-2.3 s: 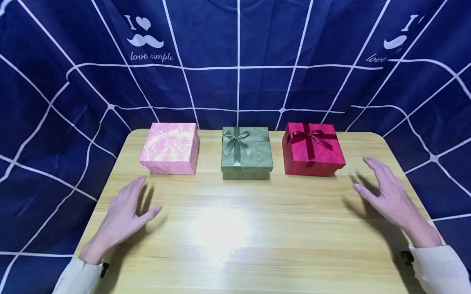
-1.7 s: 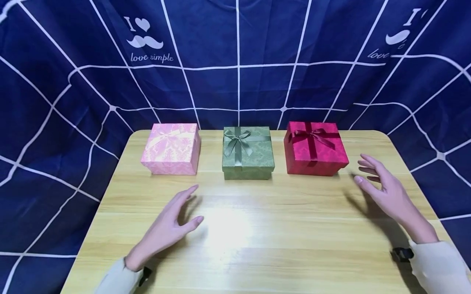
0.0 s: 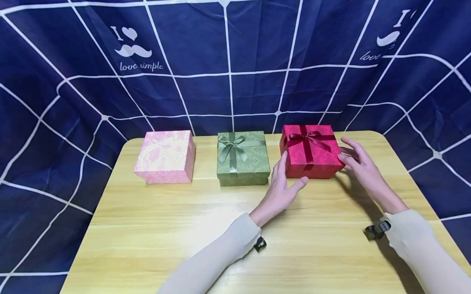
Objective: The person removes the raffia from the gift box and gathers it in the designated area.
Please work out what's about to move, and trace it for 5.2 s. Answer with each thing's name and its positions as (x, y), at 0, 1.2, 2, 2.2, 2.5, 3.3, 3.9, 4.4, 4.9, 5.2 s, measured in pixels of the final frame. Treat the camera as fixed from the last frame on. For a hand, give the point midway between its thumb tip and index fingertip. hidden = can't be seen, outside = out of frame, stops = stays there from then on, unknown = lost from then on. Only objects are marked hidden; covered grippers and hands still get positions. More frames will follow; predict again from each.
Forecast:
red gift box lid with ribbon bow: (313, 146) (314, 146) (315, 146) (316, 145) (317, 142) (323, 142) (324, 152) (323, 153) (325, 155) (334, 155)
left hand: (304, 163) (300, 137) (299, 137) (301, 137) (303, 135) (306, 132) (304, 143) (301, 153) (303, 162) (303, 163)
right hand: (351, 146) (343, 138) (344, 138) (345, 137) (347, 136) (357, 135) (361, 145) unknown

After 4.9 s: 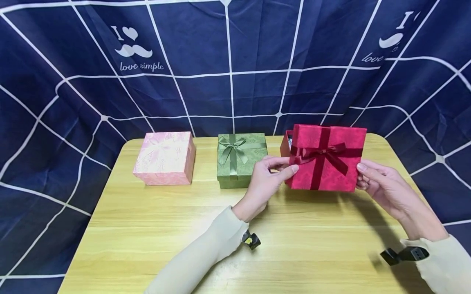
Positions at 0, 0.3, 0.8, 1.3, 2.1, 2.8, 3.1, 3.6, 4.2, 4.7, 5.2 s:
red gift box lid with ribbon bow: (327, 158) (335, 158) (342, 173) (336, 196) (325, 205) (321, 207) stops
left hand: (304, 165) (305, 165) (300, 169) (308, 189) (308, 206) (307, 209) (306, 210) (305, 211) (306, 210) (304, 200) (304, 181)

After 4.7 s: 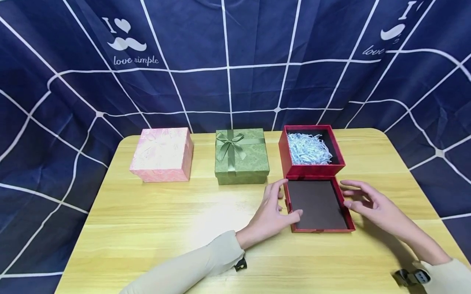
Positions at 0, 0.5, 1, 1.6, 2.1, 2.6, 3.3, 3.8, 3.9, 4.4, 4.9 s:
bunch of light blue raffia: (308, 149) (308, 149) (308, 149) (308, 149) (308, 149) (304, 149) (301, 148) (302, 148) (302, 148) (308, 145) (318, 139)
left hand: (303, 196) (303, 177) (305, 161) (308, 147) stops
right hand: (353, 193) (363, 167) (354, 147) (330, 134) (316, 136) (305, 143) (299, 149) (298, 149) (298, 149) (309, 135) (320, 127)

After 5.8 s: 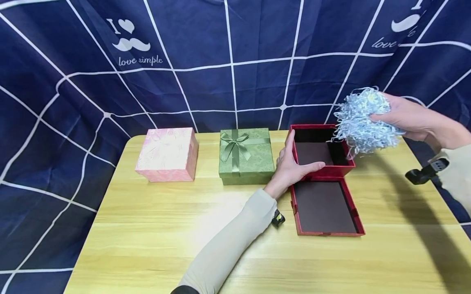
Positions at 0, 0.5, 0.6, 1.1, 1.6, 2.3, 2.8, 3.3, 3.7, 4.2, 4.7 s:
bunch of light blue raffia: (366, 122) (388, 115) (389, 114) (379, 126) (369, 132) (365, 131) stops
left hand: (316, 144) (317, 143) (317, 143) (317, 143) (316, 145) (316, 144) (314, 140) (316, 135) (313, 132) (294, 131) (261, 134)
right hand: (375, 107) (398, 100) (398, 101) (387, 113) (376, 120) (381, 116) (387, 114) (389, 115) (390, 114) (380, 118) (352, 127)

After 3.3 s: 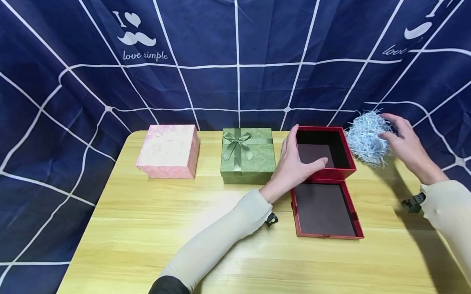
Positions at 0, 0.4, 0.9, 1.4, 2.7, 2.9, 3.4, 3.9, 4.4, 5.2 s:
left hand: (320, 139) (317, 136) (298, 135) (265, 136) (232, 142) (232, 143) (234, 144) (234, 144) (234, 143) (235, 138)
right hand: (392, 122) (394, 121) (385, 125) (356, 133) (281, 146) (278, 147) (277, 146) (277, 146) (278, 144) (281, 140)

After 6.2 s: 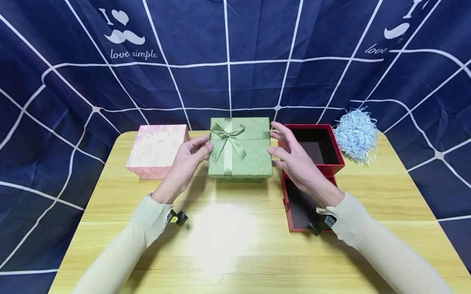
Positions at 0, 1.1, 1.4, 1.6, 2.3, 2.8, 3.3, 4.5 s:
green gift box lid with ribbon bow: (240, 147) (243, 145) (249, 151) (248, 159) (245, 182) (244, 198) (242, 205) (242, 207)
left hand: (218, 140) (215, 149) (215, 154) (213, 153) (221, 187) (221, 199) (223, 204) (225, 205)
right hand: (278, 135) (281, 151) (283, 153) (287, 153) (281, 184) (279, 196) (276, 203) (270, 199)

